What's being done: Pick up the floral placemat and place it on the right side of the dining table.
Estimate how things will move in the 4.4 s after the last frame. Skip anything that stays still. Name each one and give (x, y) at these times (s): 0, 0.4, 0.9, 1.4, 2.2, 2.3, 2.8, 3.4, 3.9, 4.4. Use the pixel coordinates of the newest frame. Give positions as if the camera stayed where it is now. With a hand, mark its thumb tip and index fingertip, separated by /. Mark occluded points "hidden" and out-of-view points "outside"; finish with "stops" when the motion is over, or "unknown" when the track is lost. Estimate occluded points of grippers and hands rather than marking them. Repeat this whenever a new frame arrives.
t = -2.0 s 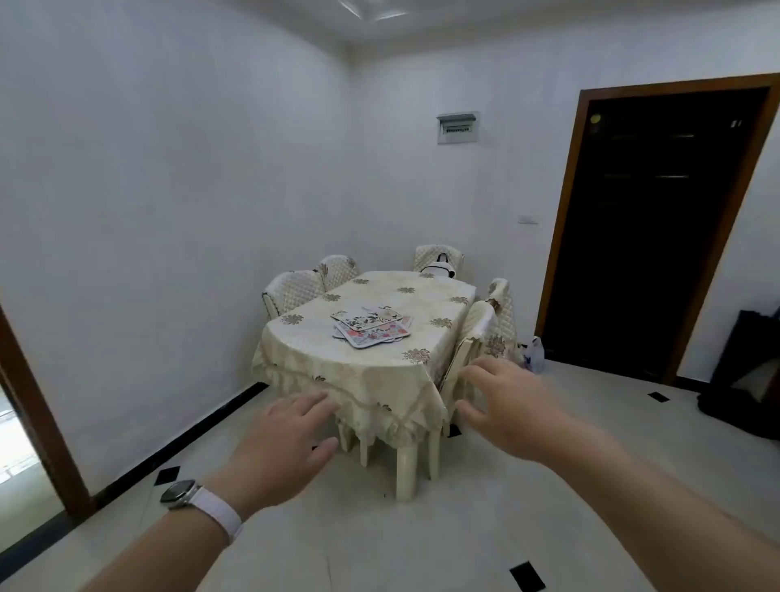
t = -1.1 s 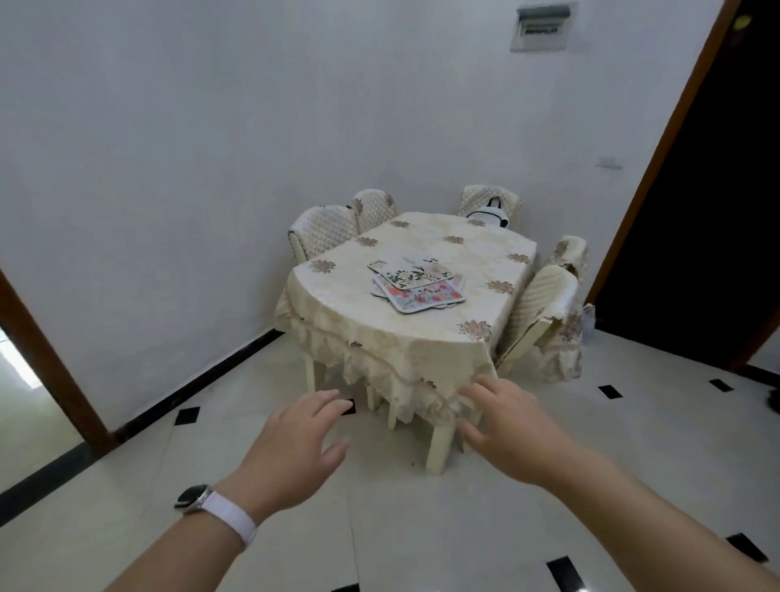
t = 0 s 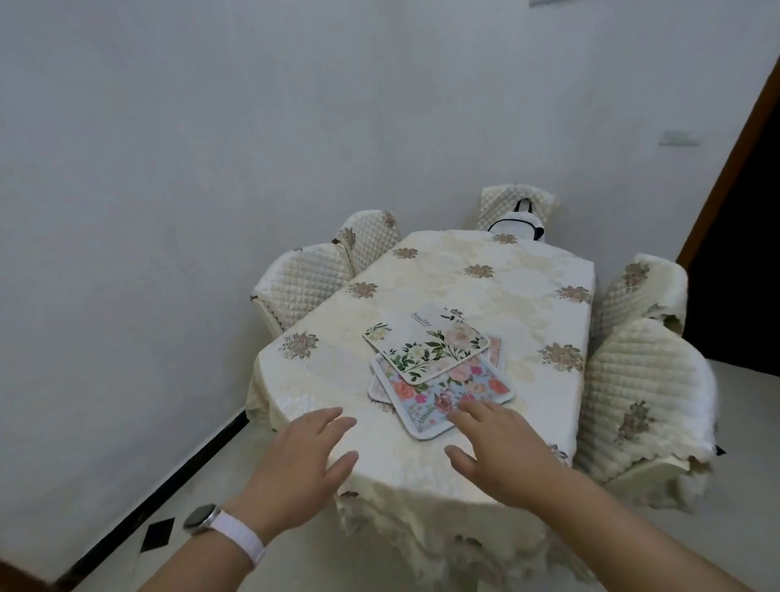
white floral 'Beautiful' placemat: (425, 343) (425, 343) (425, 343) (420, 343) (423, 350) (423, 347) (435, 351) (514, 391) (725, 492) outside
left hand: (354, 452)/(355, 417) (368, 369)/(368, 354) (373, 316)/(377, 316) (380, 319)/(379, 319) (389, 318)/(390, 319) (389, 317)/(392, 317) (390, 320)/(394, 319) (454, 350)/(458, 353) (626, 418)/(635, 422) outside
right hand: (447, 444)/(445, 410) (440, 372)/(441, 357) (424, 339)/(434, 334) (440, 346)/(452, 352) (443, 357)/(447, 353) (444, 353)/(448, 348) (458, 353)/(460, 343) (559, 410)/(559, 397) outside outside

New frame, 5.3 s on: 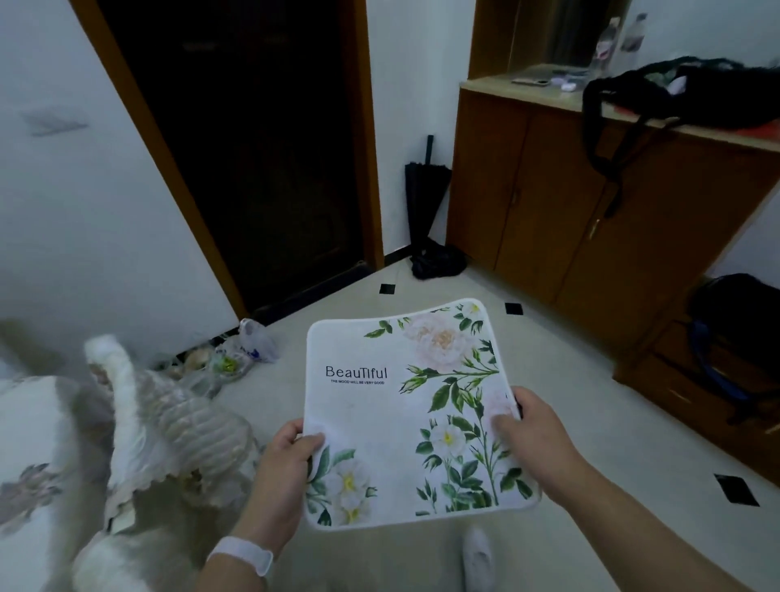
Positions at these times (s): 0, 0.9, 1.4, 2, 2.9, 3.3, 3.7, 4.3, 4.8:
white floral 'Beautiful' placemat: (414, 415) (292, 292) (199, 251) (87, 281) (4, 308) outside outside outside outside
left hand: (321, 439)/(326, 433) (235, 314)/(235, 312) (142, 279)/(141, 278) (32, 302)/(31, 301) outside outside outside outside outside
right hand: (501, 415)/(488, 408) (342, 259)/(335, 259) (240, 217)/(230, 213) (125, 236)/(115, 233) (19, 247)/(12, 247) outside outside outside outside

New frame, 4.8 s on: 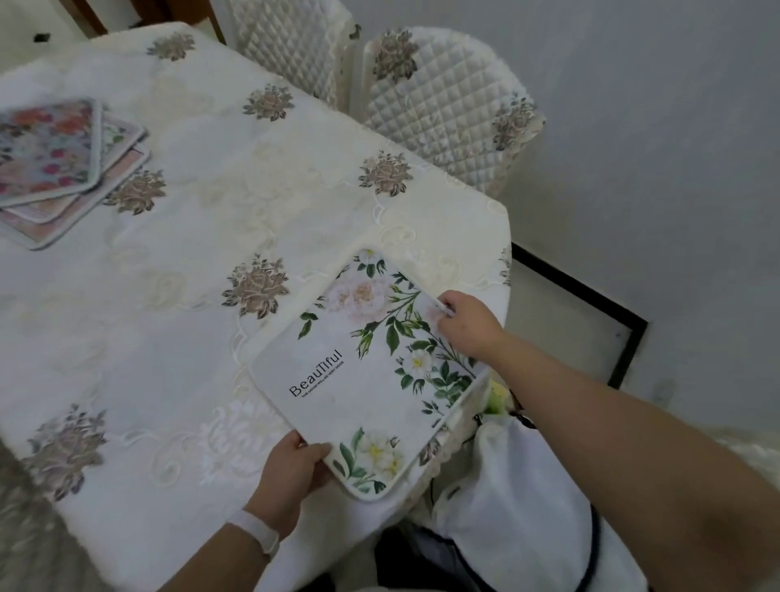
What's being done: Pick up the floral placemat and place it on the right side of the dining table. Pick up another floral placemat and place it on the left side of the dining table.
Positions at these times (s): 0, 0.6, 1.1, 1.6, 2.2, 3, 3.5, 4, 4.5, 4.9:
white floral 'Beautiful' placemat: (370, 370) (365, 377) (366, 375) (368, 374) (344, 357) stops
left hand: (326, 451)/(328, 438) (333, 457)/(332, 454) (358, 507)/(310, 455) (366, 496)/(316, 446) (243, 483)/(229, 459) outside unknown
right hand: (444, 319)/(438, 317) (438, 313)/(428, 306) (463, 364)/(455, 328) (475, 379)/(467, 338) (387, 352)/(384, 333) outside outside outside outside outside

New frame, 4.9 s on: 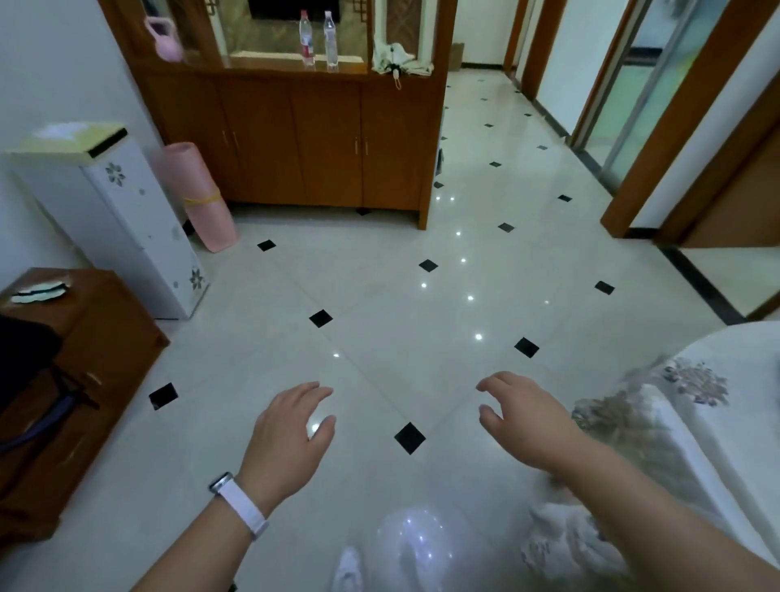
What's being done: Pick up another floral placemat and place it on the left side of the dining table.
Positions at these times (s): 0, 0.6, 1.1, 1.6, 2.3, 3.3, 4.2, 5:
left hand: (330, 418)/(327, 397) (388, 277)/(390, 273) (460, 211)/(456, 212) (546, 193)/(546, 195) (638, 183)/(642, 192) outside outside outside
right hand: (483, 402)/(477, 382) (507, 307)/(512, 297) (551, 234)/(555, 233) (615, 217)/(625, 220) (682, 213)/(698, 220) outside outside outside

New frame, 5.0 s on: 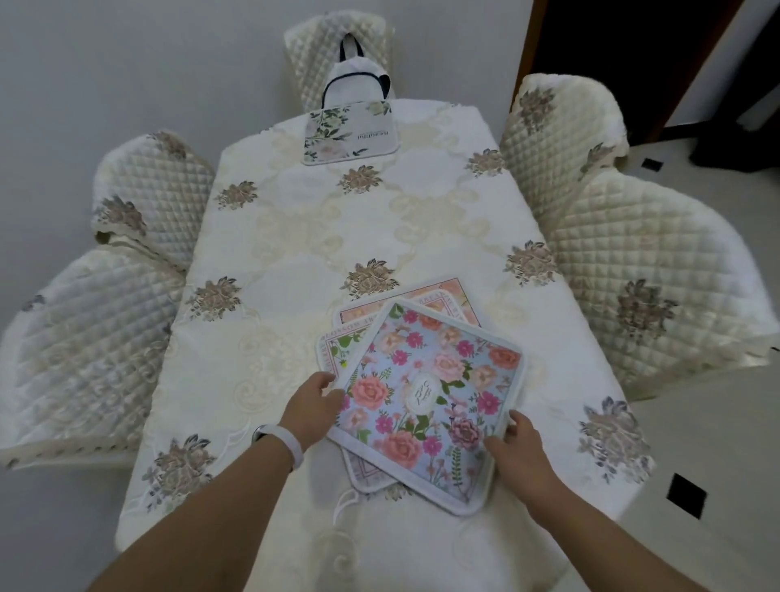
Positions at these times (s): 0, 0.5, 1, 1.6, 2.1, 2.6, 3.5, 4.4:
blue placemat with pink roses: (424, 397) (427, 395) (422, 392) (437, 441) (577, 494) outside outside outside
left hand: (342, 391)/(335, 378) (362, 362)/(360, 364) (362, 366)/(368, 366) (357, 408)/(368, 395) (487, 435)/(502, 428) outside outside outside
right hand: (486, 441)/(494, 421) (495, 427)/(493, 424) (493, 424)/(491, 417) (521, 496)/(528, 487) (705, 590)/(720, 590) outside outside outside

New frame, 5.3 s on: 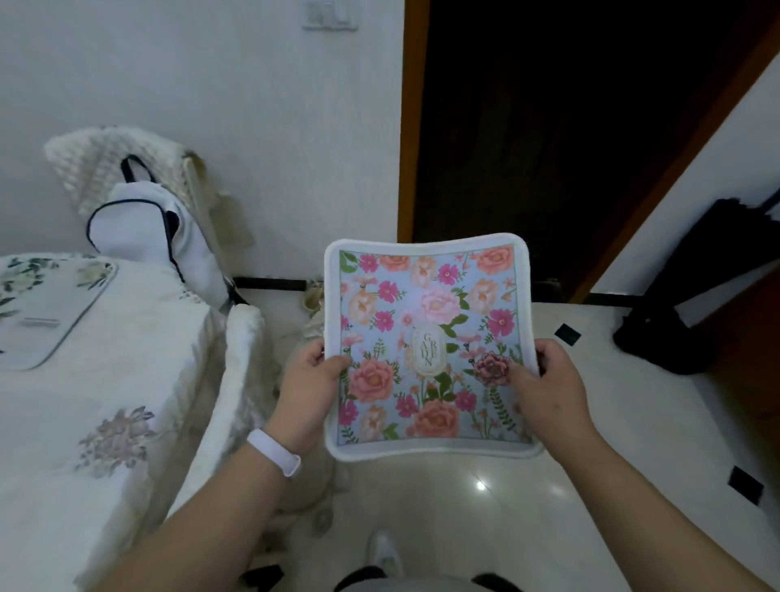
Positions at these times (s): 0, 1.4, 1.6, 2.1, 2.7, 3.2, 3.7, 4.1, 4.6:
blue placemat with pink roses: (428, 349) (132, 349) (113, 358) (91, 388) (86, 415) (88, 417) (80, 423) (76, 425) (67, 416)
left hand: (348, 357)/(357, 342) (81, 440)/(72, 434) (51, 446)/(49, 442) (25, 464)/(24, 457) (28, 492)/(23, 490) (120, 486)/(64, 514) (121, 497)/(56, 522) (112, 494)/(54, 525) (62, 504)/(26, 517)
right hand: (510, 359)/(515, 354) (184, 280)/(176, 275) (160, 288)/(153, 287) (133, 321)/(131, 320) (125, 350)/(124, 351) (170, 371)/(150, 360) (172, 381)/(135, 365) (171, 383)/(135, 368) (135, 361)/(129, 361)

